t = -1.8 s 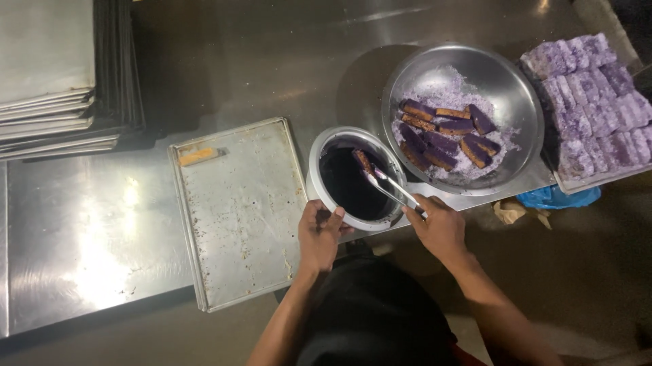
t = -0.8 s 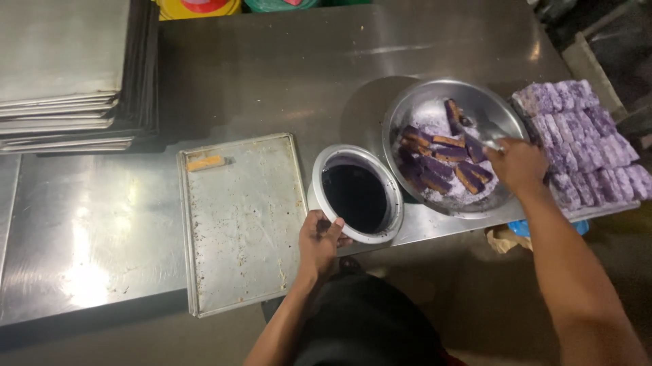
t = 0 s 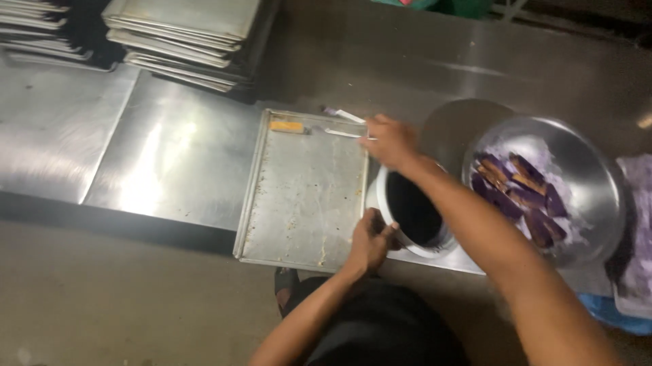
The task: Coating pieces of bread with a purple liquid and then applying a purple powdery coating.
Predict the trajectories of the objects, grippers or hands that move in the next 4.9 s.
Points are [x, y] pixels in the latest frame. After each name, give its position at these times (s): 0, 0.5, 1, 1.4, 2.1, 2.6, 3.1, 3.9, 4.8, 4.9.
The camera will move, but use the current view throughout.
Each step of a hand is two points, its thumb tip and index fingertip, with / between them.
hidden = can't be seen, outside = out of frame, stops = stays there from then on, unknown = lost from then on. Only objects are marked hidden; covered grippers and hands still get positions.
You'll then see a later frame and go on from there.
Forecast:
round metal pot of purple liquid: [414, 206] [413, 208] [422, 209] [425, 209] [428, 212] [426, 211] [426, 211] [428, 211] [428, 203] [427, 203]
metal tongs: [348, 125] [305, 134] [356, 123] [476, 203] [450, 223] [448, 222] [448, 226] stops
oblong bread piece: [287, 126] [285, 132] [322, 113] [440, 181] [424, 208] hidden hidden hidden [407, 193] [406, 193]
left hand: [395, 223]/[386, 224] [400, 225]/[393, 223] [402, 224]/[389, 224] [400, 227]/[394, 225] [403, 233]/[396, 229] [400, 232]/[395, 229] [401, 231]/[396, 227] [402, 231]/[397, 226] [399, 226]/[393, 225] [399, 225]/[393, 224]
right hand: [359, 141]/[365, 124] [314, 133]/[316, 130] [370, 137]/[376, 128] [490, 222]/[503, 212] [458, 239]/[469, 237] [457, 240]/[467, 237] [457, 244]/[467, 239] [456, 248]/[465, 240] stops

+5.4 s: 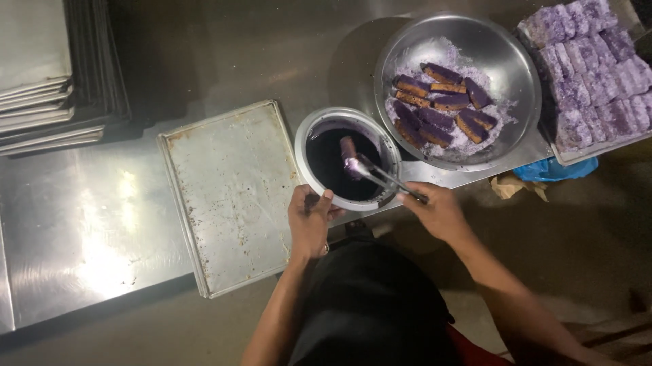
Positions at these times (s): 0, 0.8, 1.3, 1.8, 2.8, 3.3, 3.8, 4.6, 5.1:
round metal pot of purple liquid: [347, 160] [351, 159] [342, 163] [351, 167] [400, 178] [517, 234] [558, 336] outside outside
metal tongs: [385, 180] [492, 151] [372, 170] [361, 167] [431, 201] [535, 272] [553, 354] outside outside
oblong bread piece: [348, 154] [465, 133] [460, 144] [460, 144] [460, 144] [460, 144] [460, 144] hidden hidden
left hand: [328, 190]/[325, 192] [329, 192]/[324, 193] [316, 192]/[311, 196] [321, 200]/[321, 194] [377, 229]/[367, 210] [460, 247]/[460, 233] [498, 318]/[503, 312] outside outside
right hand: [400, 199]/[402, 186] [489, 169]/[508, 171] [386, 191]/[402, 158] [358, 193]/[381, 159] [556, 219]/[571, 206] [627, 352]/outside outside outside outside

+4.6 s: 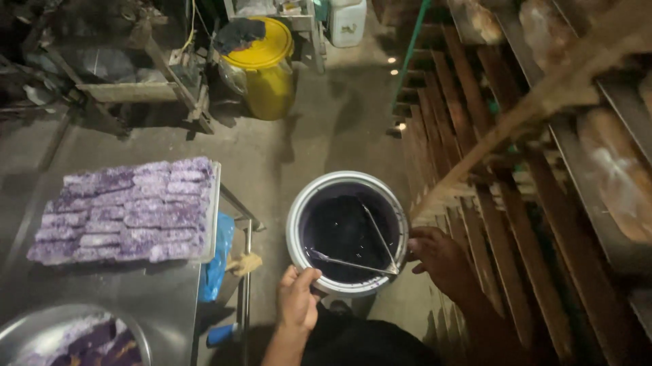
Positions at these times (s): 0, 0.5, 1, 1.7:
round metal pot of purple liquid: [347, 233] [345, 156] [337, 86] [310, 37]
metal tongs: [369, 251] [356, 173] [344, 102] [319, 48]
left hand: [315, 270]/[311, 267] [312, 180]/[311, 177] [306, 96]/[304, 94] [286, 47]/[284, 46]
right hand: [411, 243]/[408, 233] [386, 159]/[383, 172] [370, 93]/[367, 105] [336, 44]/[336, 52]

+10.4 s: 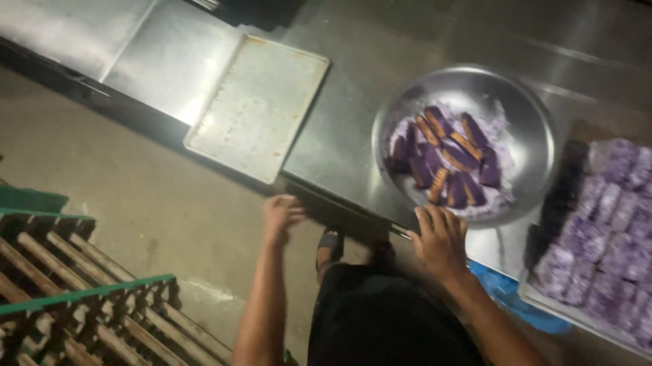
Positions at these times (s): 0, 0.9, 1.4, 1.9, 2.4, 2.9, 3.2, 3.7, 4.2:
metal baking tray with crumbs: [259, 108] [217, 145] [209, 139] [151, 59] outside hidden hidden hidden hidden
left hand: [292, 198]/[295, 200] [253, 194]/[264, 188] [251, 204]/[260, 202] [259, 210]/[267, 220] [420, 210]/[443, 193] outside outside outside outside
right hand: [410, 237]/[418, 209] [439, 216]/[448, 200] [401, 202]/[403, 187] [339, 231]/[341, 223] [473, 297]/[482, 305] outside outside outside outside

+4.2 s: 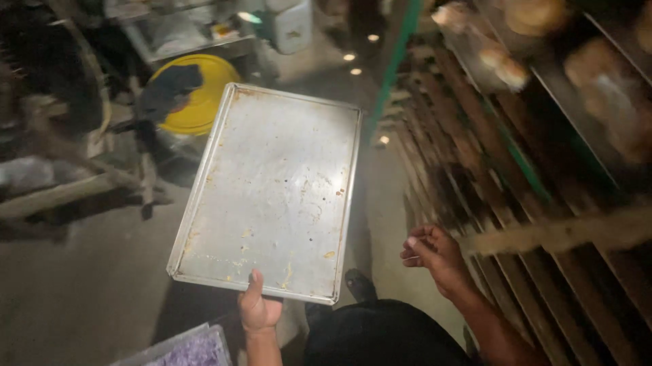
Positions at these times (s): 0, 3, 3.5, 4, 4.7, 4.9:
left hand: [257, 272]/[252, 251] [417, 185]/[409, 182] outside outside outside outside
right hand: [413, 238]/[413, 234] [442, 225]/[442, 228] [314, 316]/[307, 306] outside outside outside

